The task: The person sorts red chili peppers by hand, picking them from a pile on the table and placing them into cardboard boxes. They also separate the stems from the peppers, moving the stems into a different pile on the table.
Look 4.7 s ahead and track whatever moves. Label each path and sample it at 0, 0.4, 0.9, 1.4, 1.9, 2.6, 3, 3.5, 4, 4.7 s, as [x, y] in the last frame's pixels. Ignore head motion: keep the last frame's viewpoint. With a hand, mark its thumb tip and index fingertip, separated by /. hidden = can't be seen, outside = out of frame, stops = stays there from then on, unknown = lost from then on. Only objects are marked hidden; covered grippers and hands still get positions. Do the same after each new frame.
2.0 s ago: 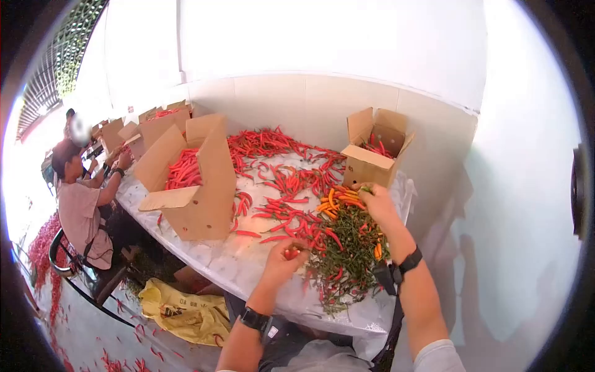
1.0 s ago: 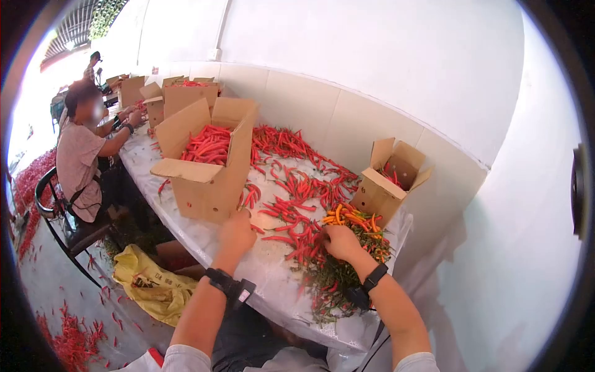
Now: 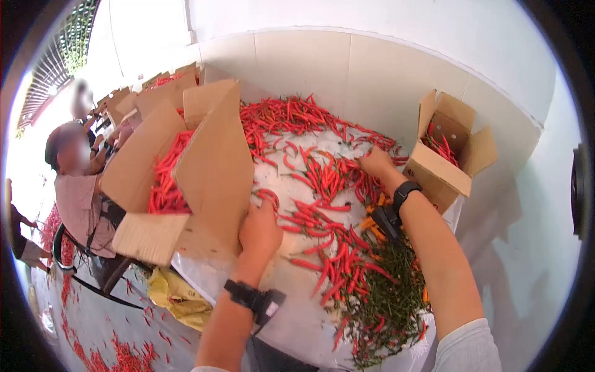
bunch of destemmed red chilies: [286, 222] [280, 214] [282, 224] [284, 235] [279, 223] [278, 228] [271, 225] [263, 222] [264, 219] [266, 214]
cluster of red chilies with stems: [333, 176] [329, 176] [311, 218] [336, 228] [336, 228] [336, 228] [336, 228] [336, 228] hidden hidden
handful of red chilies with stems: hidden [317, 119] [317, 119] [317, 119] [317, 119] [317, 119] [310, 121] [309, 141] [311, 191] [315, 240]
left hand: [273, 222]/[271, 209] [286, 215]/[282, 202] [278, 209]/[270, 190] [300, 242]/[308, 227] [300, 220]/[291, 221] [296, 224]/[287, 226] [280, 230]/[274, 230] [279, 219]/[275, 213] [277, 190]/[269, 182] [284, 212]/[274, 213]
right hand: [356, 159]/[372, 153] [334, 155]/[350, 153] [297, 206]/[291, 190] [312, 170]/[312, 167] [363, 134]/[382, 128] [311, 124]/[325, 127] [296, 126]/[311, 110] [316, 144]/[316, 136] [322, 199]/[319, 192] [338, 260]/[328, 240]

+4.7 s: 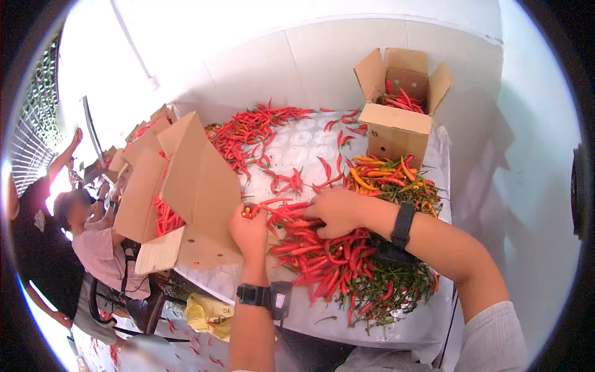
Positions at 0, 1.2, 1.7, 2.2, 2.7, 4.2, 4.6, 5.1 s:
bunch of destemmed red chilies: [249, 212] [295, 286] [272, 296] [284, 290] [274, 297] [279, 292] stops
handful of red chilies with stems: [297, 221] [305, 294] [305, 294] [305, 294] hidden hidden hidden hidden
red chili with green top: hidden hidden hidden hidden hidden [344, 232] [396, 237] [373, 242]
left hand: [264, 206]/[256, 209] [307, 274]/[305, 268] [258, 278]/[266, 283] [271, 272]/[278, 273] [258, 280]/[265, 279] [292, 287]/[289, 279] [289, 285]/[286, 281] [286, 283]/[287, 282]
right hand: [322, 233]/[310, 218] [345, 247]/[339, 239] [360, 250]/[361, 237] [353, 250]/[358, 240] [313, 287]/[326, 277] [351, 243]/[332, 227] [391, 260]/[393, 252] [373, 257]/[373, 238]

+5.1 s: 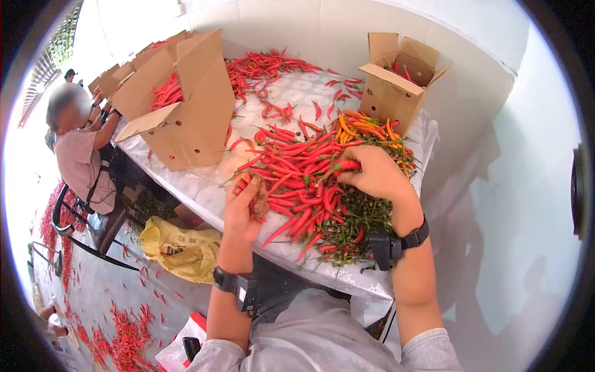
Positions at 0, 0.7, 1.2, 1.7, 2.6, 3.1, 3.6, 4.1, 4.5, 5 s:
bunch of destemmed red chilies: [243, 186] [236, 194] [244, 190] [260, 194] [254, 194] [241, 189] [236, 197] [230, 196] stops
red chili with green top: [346, 166] [338, 156] [330, 148] [327, 154] [304, 178] [473, 78] hidden hidden hidden hidden
red chili with stem: hidden [281, 234] [295, 169] [290, 171] hidden hidden hidden hidden hidden hidden
left hand: [254, 178]/[256, 178] [225, 175]/[236, 177] [259, 182]/[262, 179] [279, 189]/[279, 185] [275, 195]/[271, 187] [256, 185]/[254, 183] [226, 177]/[232, 180] [227, 179]/[228, 176] [232, 179]/[232, 181] [240, 179]/[239, 179]
right hand: [343, 179]/[347, 163] [292, 234]/[285, 223] [308, 158]/[308, 154] [304, 151]/[303, 154] [298, 182]/[303, 175] [488, 76]/[469, 64] unknown

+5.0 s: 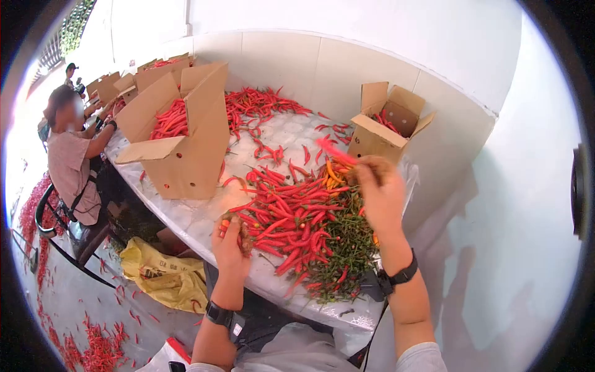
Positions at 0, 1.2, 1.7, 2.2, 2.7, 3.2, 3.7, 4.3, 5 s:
bunch of destemmed red chilies: [226, 229] [223, 230] [225, 228] [239, 230] [239, 237] [266, 238] [255, 239] [241, 233] [232, 232]
red chili with stem: hidden hidden [308, 185] [277, 227] hidden hidden hidden hidden hidden
red chili with stem: hidden hidden hidden hidden hidden [317, 170] [306, 203] hidden hidden
left hand: [235, 218]/[235, 218] [233, 218]/[233, 222] [235, 218]/[234, 216] [259, 225]/[251, 216] [258, 232]/[257, 227] [284, 236]/[283, 232] [276, 235]/[272, 231] [257, 225]/[257, 226] [248, 221]/[245, 223]
right hand: [359, 167]/[360, 163] [300, 196]/[300, 188] [324, 187]/[320, 186] [288, 250]/[287, 237] [319, 202]/[318, 193] [327, 184]/[328, 171] [301, 213]/[304, 198] [324, 198]/[328, 184] [315, 195]/[317, 189]

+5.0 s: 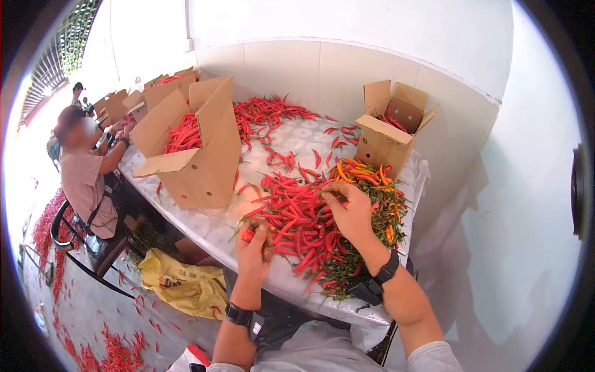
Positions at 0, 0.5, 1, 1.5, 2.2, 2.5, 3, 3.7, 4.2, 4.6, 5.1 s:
bunch of destemmed red chilies: [249, 235] [253, 235] [287, 224] [301, 237] [306, 237] [291, 231] [284, 230] [273, 227] [284, 229] [285, 230] [275, 227]
long red chili: [311, 197] [313, 209] [303, 222] [304, 231] hidden hidden hidden hidden hidden hidden hidden
green chili stem: hidden hidden hidden hidden [317, 215] [346, 187] hidden hidden hidden hidden hidden
left hand: [264, 225]/[261, 226] [268, 225]/[265, 227] [308, 220]/[302, 215] [315, 228]/[309, 219] [316, 229]/[311, 221] [305, 223]/[300, 217] [300, 223]/[295, 223] [285, 218]/[283, 219] [300, 224]/[295, 221] [303, 232]/[299, 224] [291, 222]/[289, 218]
right hand: [325, 196]/[327, 190] [331, 189]/[332, 189] [315, 207]/[319, 203] [309, 218]/[322, 214] [315, 203]/[321, 213] [347, 182]/[341, 187] [332, 194]/[342, 184] [322, 212]/[324, 203] [317, 209]/[316, 202] stops

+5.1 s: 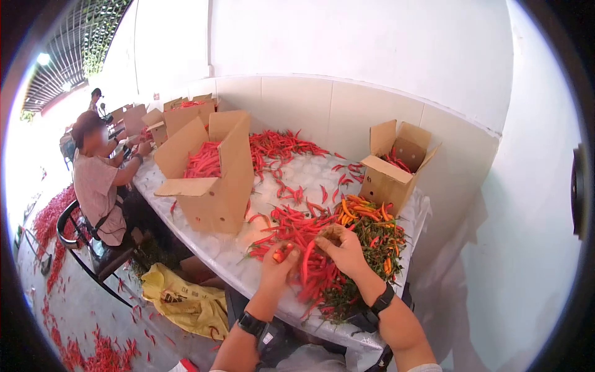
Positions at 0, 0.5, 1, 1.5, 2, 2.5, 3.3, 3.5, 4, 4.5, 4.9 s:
bunch of destemmed red chilies: [282, 254] [287, 256] [297, 264] [294, 263] [263, 255] [267, 265] [251, 251] [269, 244] [299, 253] [294, 256] [298, 258]
long curved red chili: [307, 259] [307, 266] [315, 248] [338, 232] [383, 185] [427, 126] hidden hidden hidden hidden hidden
long red chili: hidden hidden hidden hidden hidden hidden hidden [336, 221] [320, 256] [317, 259] [318, 262]
left hand: [297, 250]/[295, 247] [305, 255]/[301, 251] [315, 267]/[310, 260] [311, 262]/[307, 263] [270, 243]/[270, 245] [278, 253]/[278, 259] [260, 239]/[264, 248] [276, 235]/[282, 241] [315, 250]/[314, 250] [311, 255]/[312, 251] [315, 261]/[315, 254]
right hand: [319, 240]/[319, 237] [313, 247]/[317, 243] [323, 233]/[325, 231] [358, 213]/[357, 212] [404, 196]/[406, 198] [428, 139]/[430, 136] [334, 231]/[333, 226] [351, 213]/[354, 210] [327, 240]/[329, 236] [325, 239]/[327, 237] [322, 241]/[325, 242]

